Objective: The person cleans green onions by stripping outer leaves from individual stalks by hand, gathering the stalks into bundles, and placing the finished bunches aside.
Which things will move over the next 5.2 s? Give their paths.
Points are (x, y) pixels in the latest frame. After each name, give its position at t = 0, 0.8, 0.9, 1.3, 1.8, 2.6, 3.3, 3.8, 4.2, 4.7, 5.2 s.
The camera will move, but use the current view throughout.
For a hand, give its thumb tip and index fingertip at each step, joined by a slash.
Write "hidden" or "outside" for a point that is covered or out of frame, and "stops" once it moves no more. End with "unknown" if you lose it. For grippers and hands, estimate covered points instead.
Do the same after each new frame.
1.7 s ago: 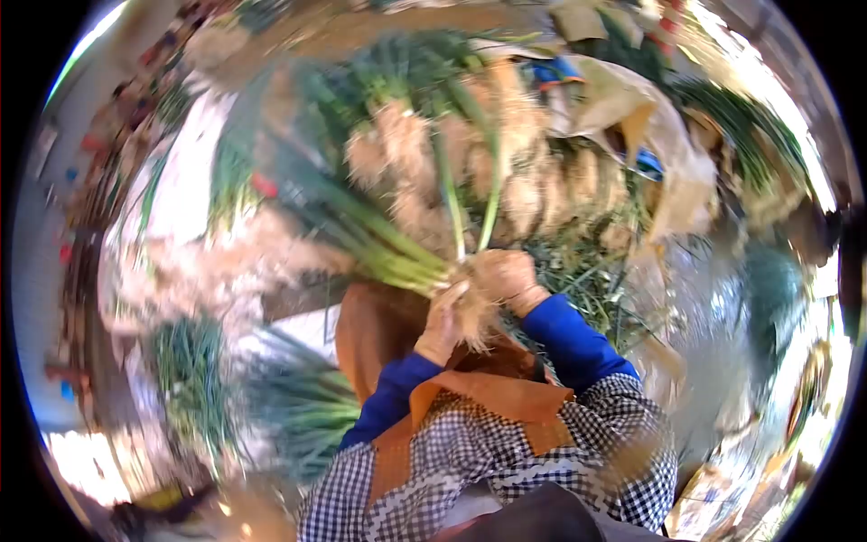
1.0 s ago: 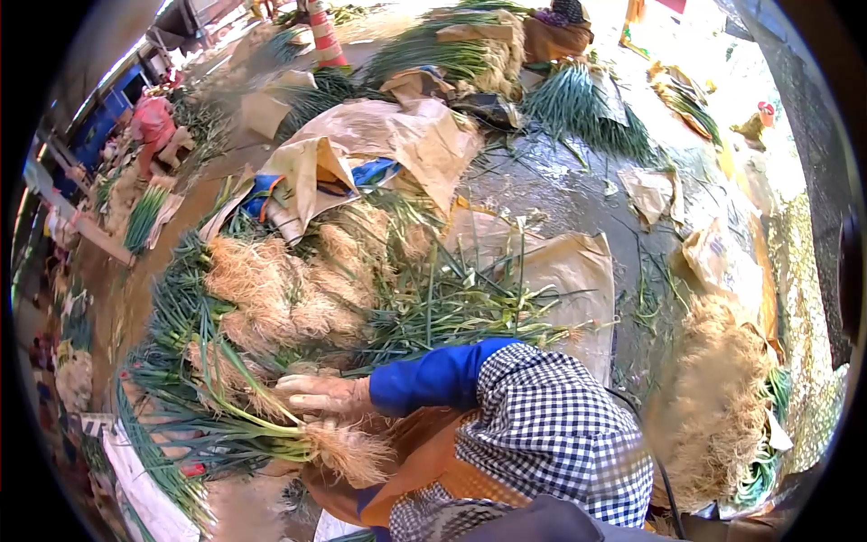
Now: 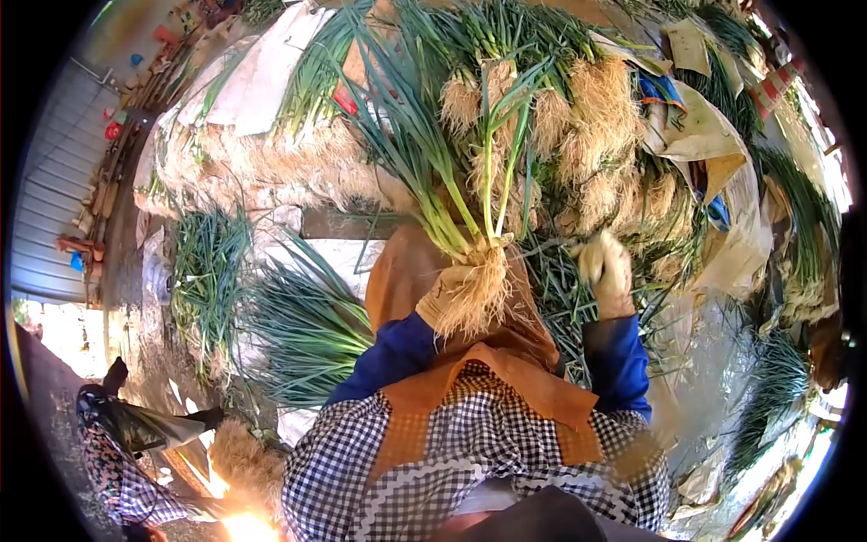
bunch of green onions: (444, 201) (462, 205) (457, 209) (438, 137) (163, 206) (325, 375) (317, 326) hidden hidden hidden hidden
bunch of green onions: hidden hidden hidden hidden hidden hidden (546, 77) (555, 153) (533, 183) (530, 191) (513, 192)
left hand: (476, 267)/(499, 251) (519, 274)/(527, 259) (515, 281)/(523, 265) (455, 206)/(487, 193) (89, 270)/(95, 234) (363, 402)/(367, 391) (335, 348)/(318, 342) (513, 220)/(528, 214) (548, 256)/(546, 241) (541, 252)/(536, 241) (518, 248)/(517, 235)
right hand: (585, 246)/(580, 265) (520, 247)/(524, 236) (529, 259)/(528, 259) (543, 214)/(515, 210) (567, 215)/(559, 237) (595, 243)/(595, 258) (563, 109)/(572, 110) (561, 198)/(555, 187) (533, 205)/(554, 209) (559, 233)/(576, 237) (580, 310)/(575, 310)

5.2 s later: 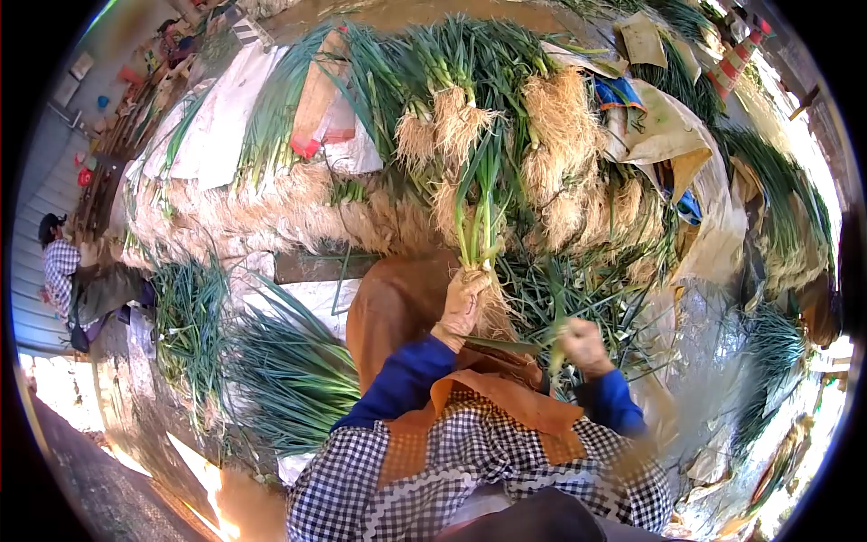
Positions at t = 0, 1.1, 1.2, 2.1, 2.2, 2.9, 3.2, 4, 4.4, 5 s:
bunch of green onions: (475, 224) (485, 221) (483, 224) (502, 223) (500, 222) (495, 221) (496, 218) (496, 221) (493, 221) (493, 213)
left hand: (486, 279)/(484, 266) (477, 289)/(490, 288) (469, 285)/(482, 284) (481, 289)/(493, 304) (477, 286)/(488, 300) (464, 273)/(481, 287) (475, 274)/(488, 275) (501, 291)/(501, 285) (496, 292)/(490, 283) (495, 290)/(491, 284)
right hand: (554, 333)/(550, 333) (486, 250)/(490, 248) (485, 274)/(483, 284) (508, 239)/(502, 242) (501, 270)/(491, 278) (505, 331)/(503, 328) (532, 282)/(534, 276) (498, 247)/(511, 251) (491, 263)/(502, 275) (493, 246)/(500, 253)

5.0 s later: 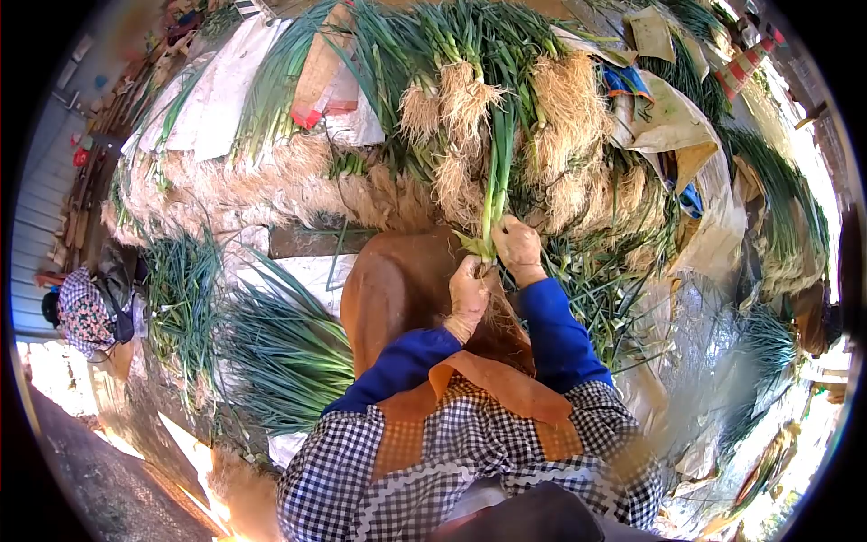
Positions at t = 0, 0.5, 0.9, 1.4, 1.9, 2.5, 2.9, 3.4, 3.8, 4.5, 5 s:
bunch of green onions: (497, 190) (503, 187) (497, 190) (505, 190) (502, 196) (502, 199) (495, 203) (465, 184) (512, 216) (508, 221) (505, 215)
left hand: (496, 268)/(491, 262) (501, 270)/(494, 262) (495, 263)/(491, 258) (496, 271)/(489, 259) (500, 261)/(505, 255) (495, 275)/(504, 274) (490, 291)/(502, 287) (473, 261)/(474, 263) (520, 297)/(520, 291) (525, 293)/(523, 280) (511, 286)/(515, 279)
right hand: (496, 223)/(502, 231) (495, 227)/(505, 233) (558, 323)/(570, 320) (504, 256)/(493, 257) (519, 246)/(509, 237) (526, 234)/(511, 239) (501, 260)/(504, 245) (547, 153)/(557, 163) (538, 289)/(544, 283) (533, 211)/(546, 211) (593, 328)/(596, 336)

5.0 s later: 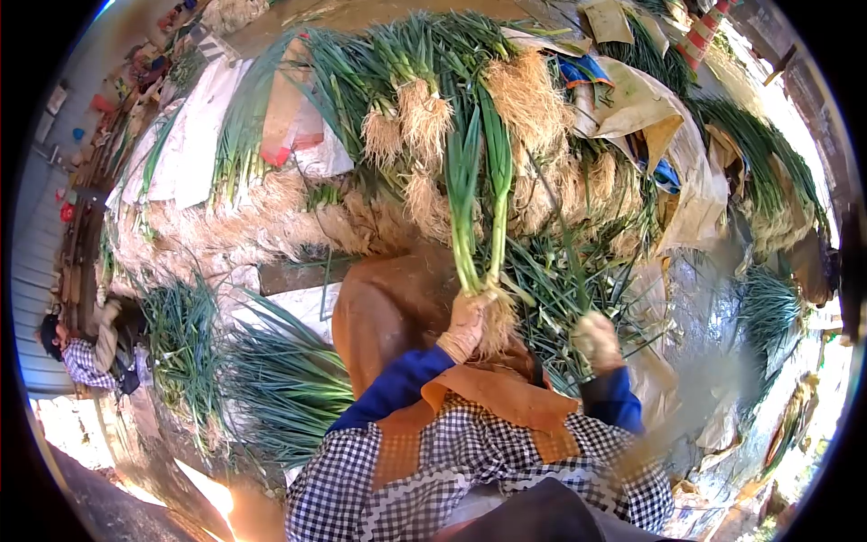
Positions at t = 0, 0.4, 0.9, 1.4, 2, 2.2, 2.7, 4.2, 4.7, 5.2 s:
left hand: (493, 292)/(496, 284) (497, 296)/(498, 286) (504, 294)/(499, 279) (490, 287)/(502, 288) (489, 296)/(496, 289) (492, 298)/(494, 280) (491, 297)/(501, 293) (484, 291)/(494, 285) (476, 300)/(493, 276) (480, 304)/(495, 300)
right hand: (580, 321)/(586, 328) (500, 276)/(496, 257) (518, 284)/(531, 270) (540, 283)/(541, 264) (543, 293)/(552, 286) (492, 289)/(497, 273) (531, 292)/(525, 272) (535, 256)/(521, 259) (515, 178)/(528, 178) (514, 309)/(523, 304)

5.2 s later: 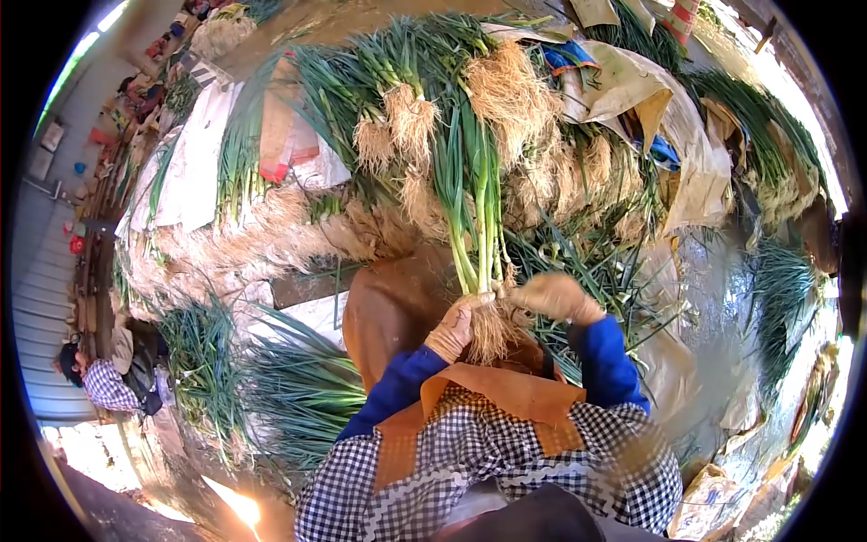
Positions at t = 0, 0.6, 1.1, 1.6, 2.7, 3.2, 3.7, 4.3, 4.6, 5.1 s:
bunch of green onions: (474, 228) (481, 228) (475, 232) (478, 229) (257, 294) (331, 151) (367, 185) (414, 226) (419, 239) (427, 245)
large bundle of untrimmed green onions: (503, 70) (503, 70) (503, 70) (503, 70) (503, 70) (488, 75) (479, 139) stops
left hand: (481, 299)/(497, 294) (492, 303)/(503, 291) (483, 305)/(499, 296) (488, 304)/(503, 292) (320, 414)/(323, 391) (380, 205)/(390, 190) (423, 260)/(437, 243) (480, 312)/(494, 303) (486, 311)/(498, 302) (471, 317)/(491, 306)
right hand: (517, 302)/(527, 296) (560, 294)/(559, 302) (498, 252)/(511, 257) (522, 271)/(510, 276) (231, 167)/(221, 147) (506, 86)/(512, 76) (542, 158)/(547, 158) (492, 267)/(506, 252) (505, 274)/(518, 279) (513, 238)/(492, 243)

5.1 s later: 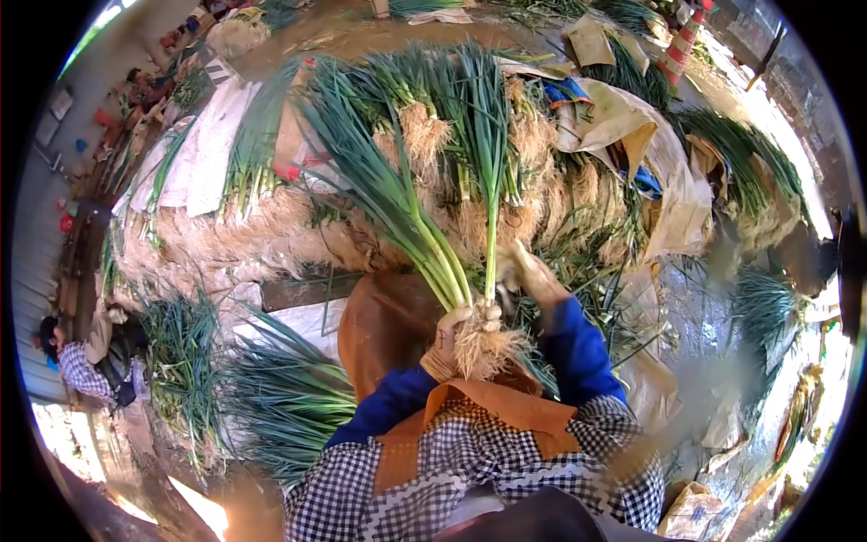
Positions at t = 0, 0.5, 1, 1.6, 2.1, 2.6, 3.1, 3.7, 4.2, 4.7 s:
bunch of green onions: (433, 244) (424, 258) (423, 248) (427, 243) (413, 239) (422, 237) (420, 233) (429, 218) (402, 204) (398, 212)
left hand: (470, 313)/(489, 304) (458, 323)/(478, 318) (467, 306)/(481, 296) (457, 299)/(482, 296) (454, 305)/(479, 282) (468, 279)/(483, 272) (485, 275)/(497, 265) (481, 262)/(492, 247) (437, 259)/(458, 225) (436, 275)/(442, 260)
right hand: (511, 244)/(490, 249) (479, 245)/(484, 258) (552, 292)/(559, 292) (522, 297)/(519, 301) (556, 323)/(560, 306) (567, 337)/(570, 336) (482, 307)/(473, 283) (531, 298)/(523, 274) (492, 307)/(473, 299) (504, 183)/(513, 182)

